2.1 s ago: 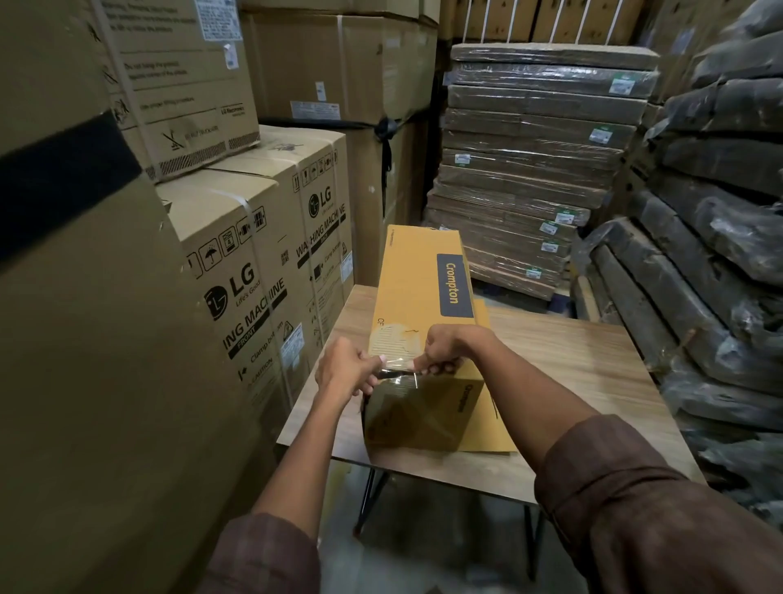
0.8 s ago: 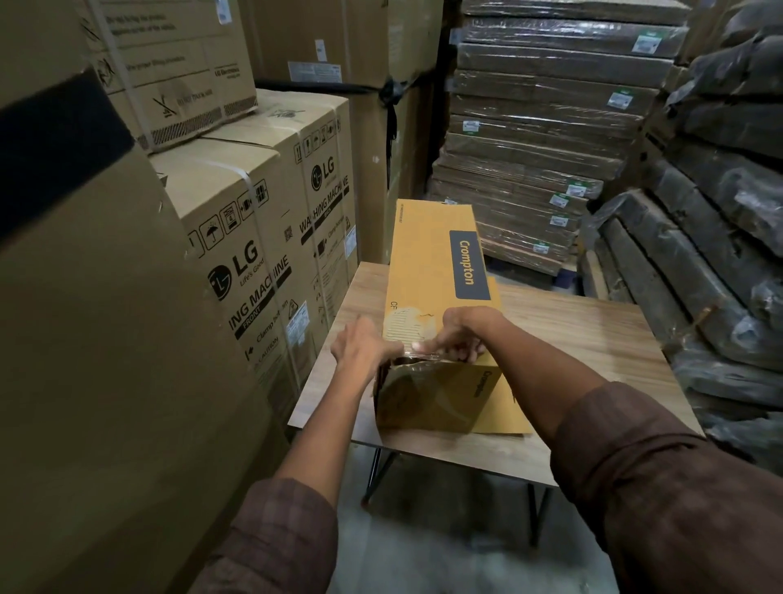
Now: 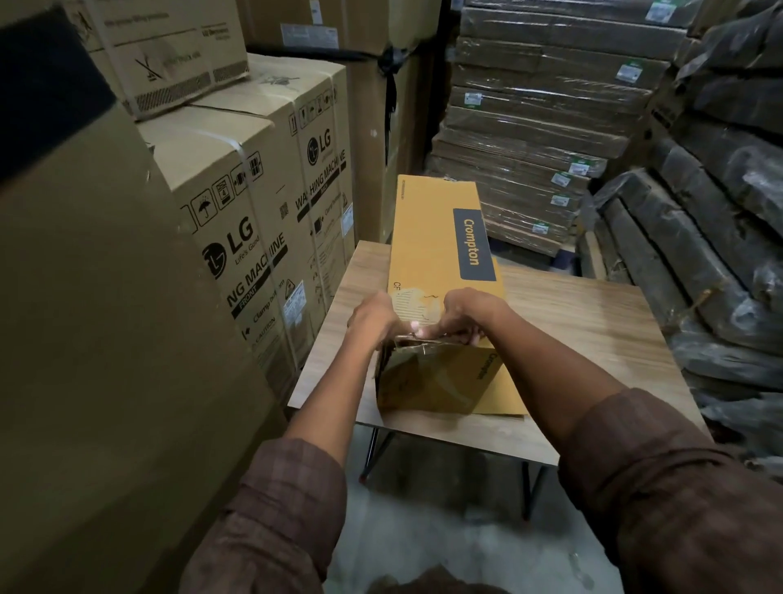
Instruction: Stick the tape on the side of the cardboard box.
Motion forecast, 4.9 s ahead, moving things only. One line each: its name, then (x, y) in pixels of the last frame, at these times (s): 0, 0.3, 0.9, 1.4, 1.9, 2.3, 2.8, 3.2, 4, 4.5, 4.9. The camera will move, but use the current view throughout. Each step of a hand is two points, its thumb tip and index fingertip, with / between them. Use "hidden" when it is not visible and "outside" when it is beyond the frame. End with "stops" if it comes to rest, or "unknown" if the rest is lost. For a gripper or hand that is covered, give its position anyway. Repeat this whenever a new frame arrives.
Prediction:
left hand: (413, 331)/(394, 321) (414, 335)/(388, 323) (402, 354)/(396, 320) (404, 354)/(381, 306) (395, 352)/(395, 304) (403, 352)/(396, 304) (404, 355)/(396, 305) (402, 354)/(395, 304) (394, 349)/(398, 306) (394, 346)/(399, 303) (399, 344)/(404, 302)
right hand: (417, 336)/(453, 333) (432, 335)/(455, 335) (445, 366)/(460, 341) (446, 358)/(456, 325) (443, 357)/(451, 327) (441, 357)/(448, 329) (442, 356)/(449, 331) (445, 358)/(447, 329) (447, 359)/(452, 330) (447, 353)/(454, 325) (467, 348)/(456, 326)

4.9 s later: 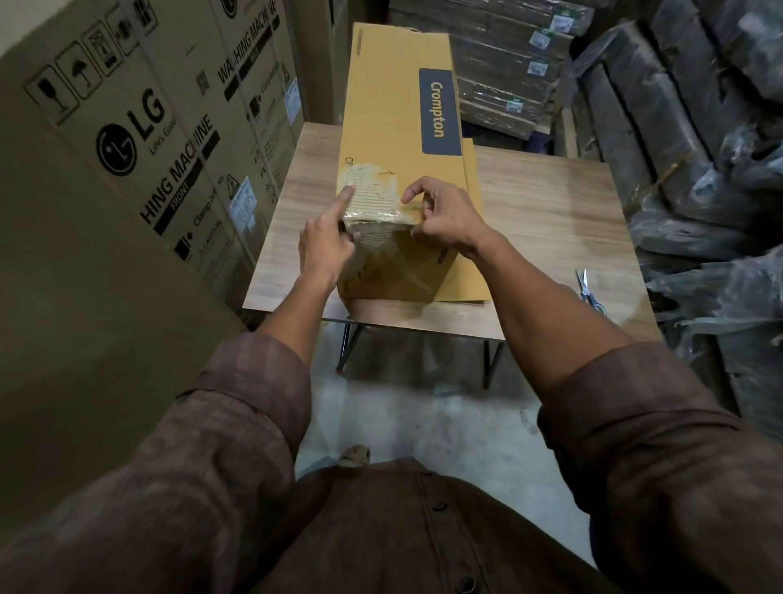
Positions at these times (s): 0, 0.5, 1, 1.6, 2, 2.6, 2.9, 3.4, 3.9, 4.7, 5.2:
yellow Crompton cardboard box: (401, 162) (401, 162) (401, 162) (401, 162) (401, 162) (401, 162) (401, 162) (401, 162) (401, 162) (400, 173) (418, 171)
strip of clear tape: (380, 220) (370, 222) (369, 223) (371, 221) (371, 221) (369, 221) (370, 220) (370, 221) (368, 217) (422, 207) (422, 207)
left hand: (348, 233)/(348, 184) (351, 232)/(346, 183) (362, 238)/(345, 182) (342, 237)/(345, 183) (364, 222)/(345, 182) (358, 219)/(346, 182) (343, 225)/(348, 183) (363, 222)/(345, 183) (363, 204)/(346, 189) (327, 244)/(325, 231) (355, 224)/(348, 237)
right hand: (418, 231)/(407, 207) (380, 231)/(401, 206) (382, 231)/(408, 203) (382, 231)/(408, 204) (382, 231)/(408, 204) (372, 225)/(404, 200) (393, 231)/(402, 203) (389, 229)/(402, 202) (373, 216)/(405, 192) (399, 202)/(415, 185) (430, 188)/(443, 179)

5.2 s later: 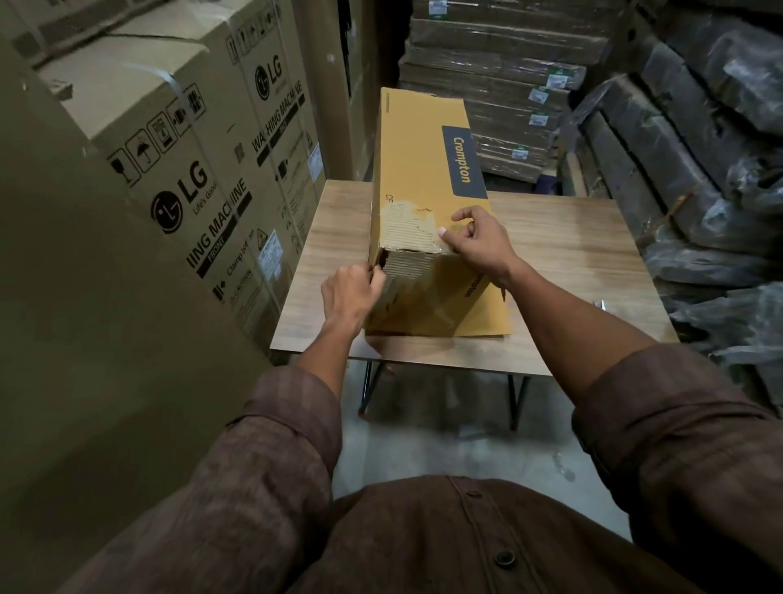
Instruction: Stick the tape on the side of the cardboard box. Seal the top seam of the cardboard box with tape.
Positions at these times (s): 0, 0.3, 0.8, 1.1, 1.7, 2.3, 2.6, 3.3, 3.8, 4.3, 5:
yellow Crompton cardboard box: (429, 216) (444, 213) (445, 213) (445, 213) (434, 214) (430, 219) (434, 220) (434, 219) (428, 219) (437, 228) (435, 231)
left hand: (374, 265)/(368, 278) (390, 259)/(384, 272) (390, 266)/(390, 268) (386, 267)/(388, 260) (373, 259)/(359, 277) (378, 258)/(373, 276) (402, 260)/(374, 262) (409, 251)/(393, 254) (394, 239)/(396, 242) (418, 262)/(415, 265) (499, 269)/(485, 263)
right hand: (441, 230)/(453, 221) (466, 227)/(476, 222) (472, 228)/(482, 222) (471, 228)/(481, 224) (464, 235)/(482, 226) (470, 237)/(481, 226) (477, 237)/(486, 226) (485, 240)/(491, 226) (480, 231)/(447, 268) (443, 280)/(473, 283) (541, 319)/(549, 329)

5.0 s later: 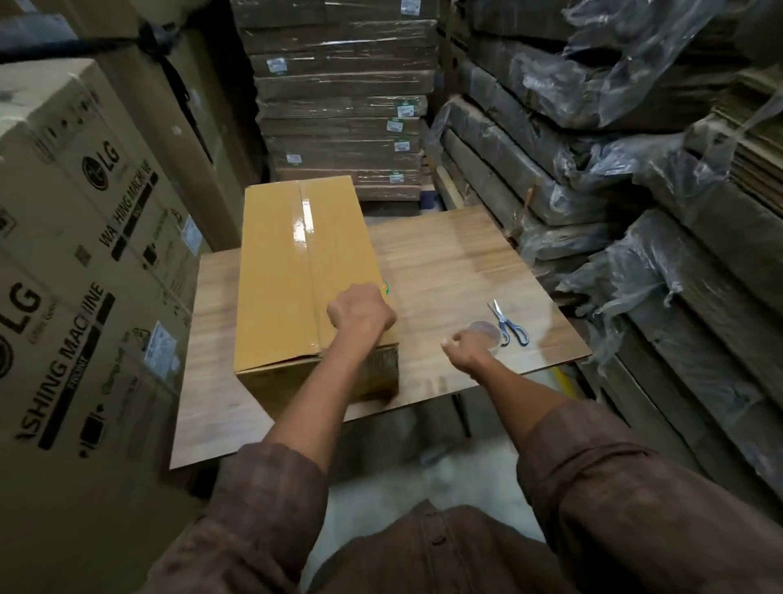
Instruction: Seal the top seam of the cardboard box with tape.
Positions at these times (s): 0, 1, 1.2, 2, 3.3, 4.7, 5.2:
roll of clear tape: (481, 339) (465, 236) (422, 235) (277, 263) (284, 223) (315, 249) (319, 260)
left hand: (382, 311)/(369, 308) (363, 209)/(381, 247) (344, 203)/(399, 240) (282, 235)/(281, 234) (295, 245)/(262, 189) (319, 252)/(291, 235) (315, 269)/(306, 248)
right hand: (441, 341)/(452, 346) (435, 234)/(438, 237) (404, 231)/(406, 234) (292, 248)/(293, 260) (296, 204)/(297, 218) (319, 260)/(302, 239) (328, 263)/(301, 241)

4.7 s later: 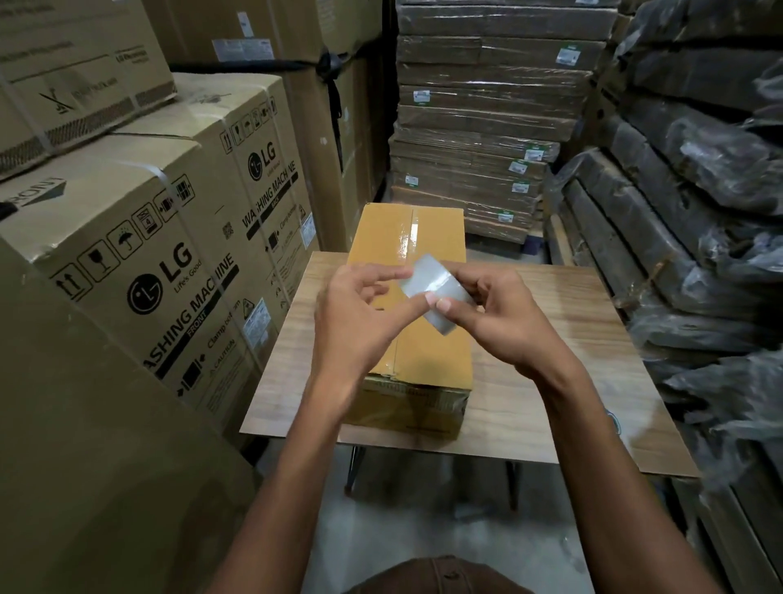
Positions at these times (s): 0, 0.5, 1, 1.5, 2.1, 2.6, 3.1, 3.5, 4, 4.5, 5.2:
roll of clear tape: (438, 294) (441, 304) (446, 319) (445, 327) (445, 327) (447, 335) (455, 343) (450, 347) (444, 342) (443, 343) (447, 347)
left hand: (433, 291)/(410, 267) (424, 305)/(420, 283) (409, 318)/(412, 336) (402, 309)/(390, 349) (406, 320)/(394, 343) (410, 322)/(385, 369) (439, 332)/(436, 313) (439, 332)/(428, 311) (435, 326)/(413, 314) (434, 329)/(421, 308) (434, 328)/(425, 308)
right hand: (429, 297)/(418, 272) (438, 303)/(420, 277) (443, 317)/(419, 293) (440, 325)/(414, 298) (441, 323)/(418, 288) (444, 323)/(424, 290) (472, 226)/(434, 238) (465, 222)/(425, 238) (454, 219)/(415, 236) (445, 218)/(408, 236) (438, 226)/(409, 241)

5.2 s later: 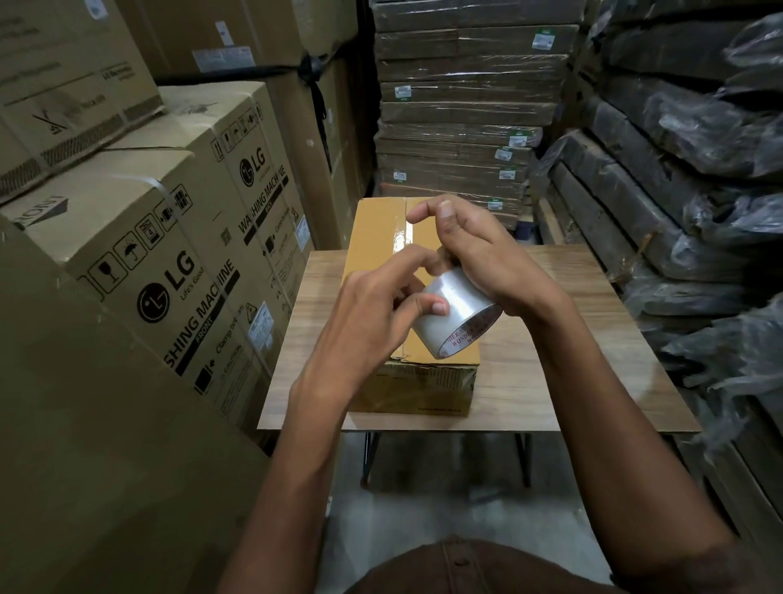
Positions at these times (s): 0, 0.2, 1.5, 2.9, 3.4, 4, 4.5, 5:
roll of clear tape: (456, 314) (457, 314) (449, 349) (400, 306) (404, 339) (415, 318) (386, 255) (447, 278)
left hand: (444, 296)/(434, 279) (442, 294)/(431, 284) (411, 307)/(422, 303) (341, 258)/(358, 263) (380, 311)/(373, 299) (384, 274)/(394, 270) (354, 229)/(362, 232) (447, 224)/(431, 234)
right hand: (439, 202)/(412, 220) (440, 201)/(413, 220) (427, 240)/(403, 271) (372, 211)/(359, 250) (367, 260)/(372, 294) (375, 247)/(387, 280) (449, 257)/(444, 221) (455, 299)/(475, 299)

